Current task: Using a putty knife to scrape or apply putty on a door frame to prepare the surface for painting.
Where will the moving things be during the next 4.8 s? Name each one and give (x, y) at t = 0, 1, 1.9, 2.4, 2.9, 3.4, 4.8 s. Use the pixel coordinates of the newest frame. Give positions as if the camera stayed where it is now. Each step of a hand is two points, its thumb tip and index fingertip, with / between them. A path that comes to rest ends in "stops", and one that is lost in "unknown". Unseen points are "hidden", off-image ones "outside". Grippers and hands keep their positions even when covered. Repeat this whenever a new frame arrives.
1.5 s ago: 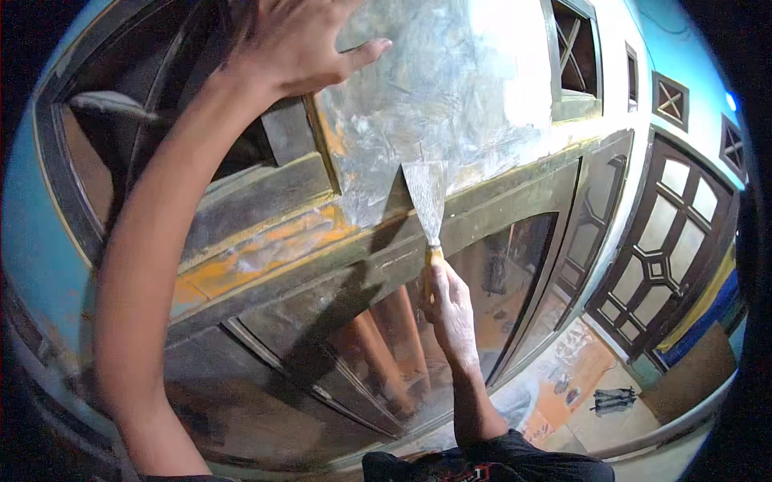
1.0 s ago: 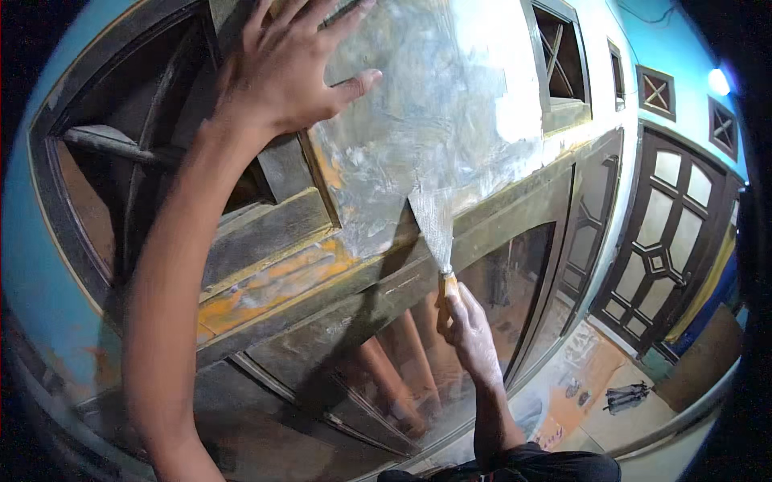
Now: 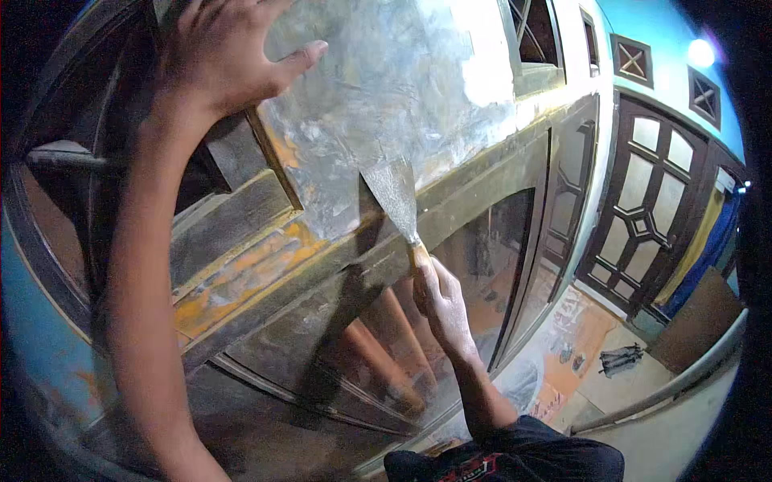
putty knife with yellow handle: (407, 225) (408, 198) (376, 178) (383, 200) (359, 186) (360, 197) (361, 208)
left hand: (306, 58)/outside (309, 67)/(309, 5) (390, 212)/(404, 223) (396, 228)/(404, 232) (382, 230)/(384, 227) (372, 229)/(381, 233) (383, 241)/(389, 234)
right hand: (418, 262)/(410, 280) (429, 248)/(411, 254) (446, 125)/(471, 88) (447, 131)/(466, 92) (399, 126)/(411, 64) unknown

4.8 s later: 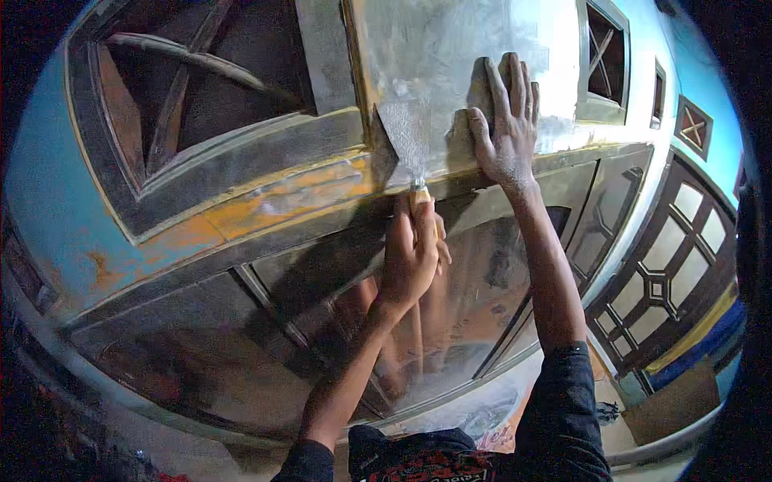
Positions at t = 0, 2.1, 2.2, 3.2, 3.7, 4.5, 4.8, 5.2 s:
putty knife with yellow handle: (415, 171) (411, 197) (414, 202) (420, 191) (421, 186) (420, 179) (418, 171) (419, 199)
left hand: (427, 206)/(433, 202) (417, 226)/(428, 228) (419, 231)/(429, 235) (431, 221)/(438, 222) (426, 218)/(434, 220) (426, 211)/(435, 212) (425, 209)/(433, 209) (426, 226)/(435, 228)

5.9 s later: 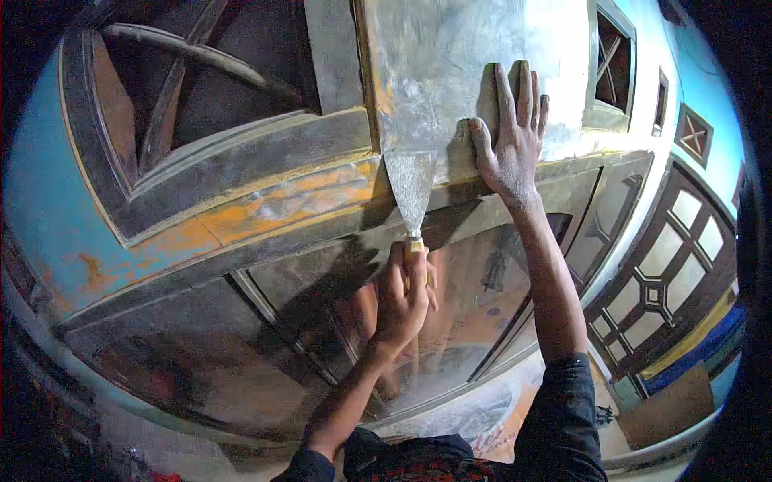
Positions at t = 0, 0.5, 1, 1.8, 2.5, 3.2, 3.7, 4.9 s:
putty knife with yellow handle: (414, 224) (418, 209) (403, 234) (362, 243) (361, 242) (383, 227) (436, 182) (458, 189)
left hand: (421, 249)/(427, 246) (425, 245)/(430, 238) (413, 265)/(417, 262) (372, 277)/(383, 271) (366, 274)/(380, 273) (394, 259)/(403, 256) (445, 214)/(448, 217) (469, 217)/(470, 224)

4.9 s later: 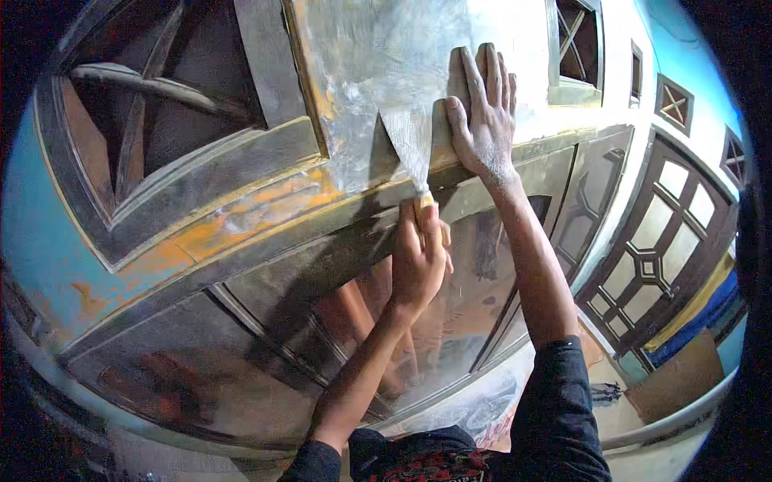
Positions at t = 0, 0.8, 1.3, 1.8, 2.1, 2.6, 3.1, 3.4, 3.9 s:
putty knife with yellow handle: (420, 180) (429, 182) (411, 164) (384, 65) (372, 59) (376, 19) (381, 17) (389, 15) (386, 11)
left hand: (433, 206)/(437, 214) (439, 203)/(440, 210) (420, 199)/(423, 203) (402, 95)/(409, 115) (387, 78)/(398, 102) (385, 41)/(399, 74) (398, 40)/(401, 71) (407, 36)/(408, 64) (402, 25)/(405, 51)

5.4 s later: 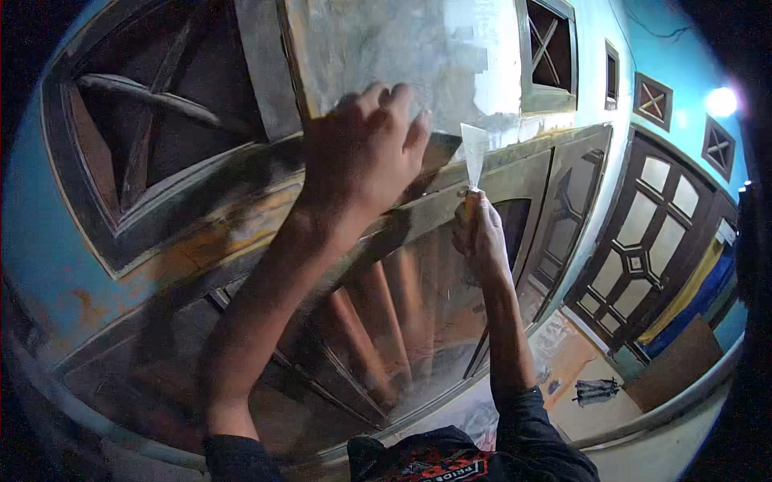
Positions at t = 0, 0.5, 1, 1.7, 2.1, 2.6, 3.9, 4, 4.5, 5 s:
putty knife with yellow handle: (474, 182) (438, 206) (419, 194) (408, 213) (390, 229) (373, 236) (437, 187) (442, 185) (433, 217) (438, 203)
left hand: (423, 118)/(398, 112) (381, 44)/outside (352, 42)/outside (350, 40)/outside (353, 37)/outside (348, 32)/outside (349, 35)/(348, 2) (352, 34)/(353, 0) (344, 35)/outside (344, 26)/outside
right hand: (481, 195)/(459, 198) (446, 223)/(437, 222) (424, 212)/(418, 220) (413, 232)/(406, 242) (392, 249)/(387, 258) (375, 256)/(373, 260) (444, 201)/(431, 215) (448, 201)/(435, 215) (436, 230)/(424, 247) (436, 225)/(422, 235)

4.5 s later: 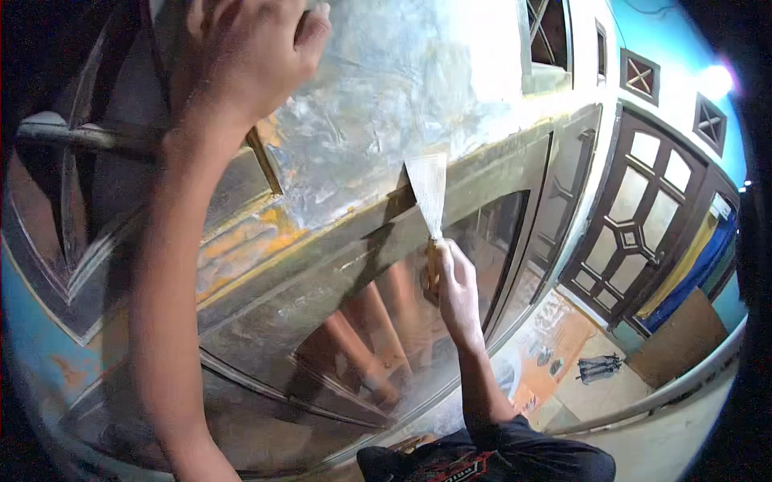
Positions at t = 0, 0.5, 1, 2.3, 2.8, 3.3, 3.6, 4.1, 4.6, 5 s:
putty knife with yellow handle: (434, 225) (439, 207) (445, 202) (387, 245) (387, 235) (374, 260) (415, 235) (386, 256) (361, 246) (357, 266)
left hand: (308, 5)/outside outside (295, 2)/outside (321, 1)/outside outside (330, 3)/outside (330, 5)/outside (330, 4)/outside (335, 6)/outside (338, 10)/outside
right hand: (440, 242)/(426, 261) (438, 234)/(422, 245) (452, 223)/(431, 240) (393, 267)/(386, 268) (391, 260)/(386, 263) (377, 278)/(374, 279) (406, 262)/(403, 252) (386, 278)/(381, 275) (366, 278)/(367, 278) (357, 286)/(357, 287)

